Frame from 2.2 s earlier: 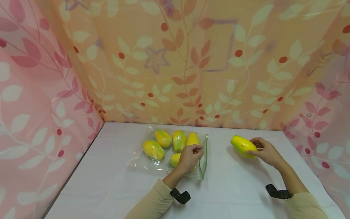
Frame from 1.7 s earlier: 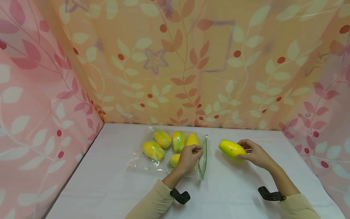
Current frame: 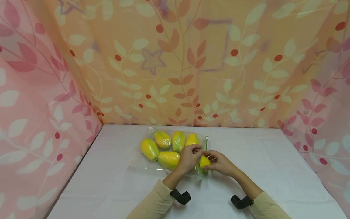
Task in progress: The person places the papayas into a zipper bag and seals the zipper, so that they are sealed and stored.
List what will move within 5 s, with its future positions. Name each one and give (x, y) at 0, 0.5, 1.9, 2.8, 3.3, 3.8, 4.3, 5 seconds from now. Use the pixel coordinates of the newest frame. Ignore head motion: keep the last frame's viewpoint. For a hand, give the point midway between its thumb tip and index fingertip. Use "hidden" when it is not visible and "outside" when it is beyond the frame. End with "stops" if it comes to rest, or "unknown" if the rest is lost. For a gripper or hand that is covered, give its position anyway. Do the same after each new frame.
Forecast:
yellow papaya: (200, 162) (192, 162) (187, 163) stops
right hand: (202, 162) (199, 162) (203, 159) (212, 144) (212, 139) (208, 138) stops

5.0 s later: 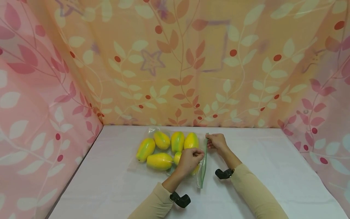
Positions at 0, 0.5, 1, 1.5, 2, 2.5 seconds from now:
left hand: (204, 155) (204, 157) (204, 148) (203, 134) (204, 126) (202, 126)

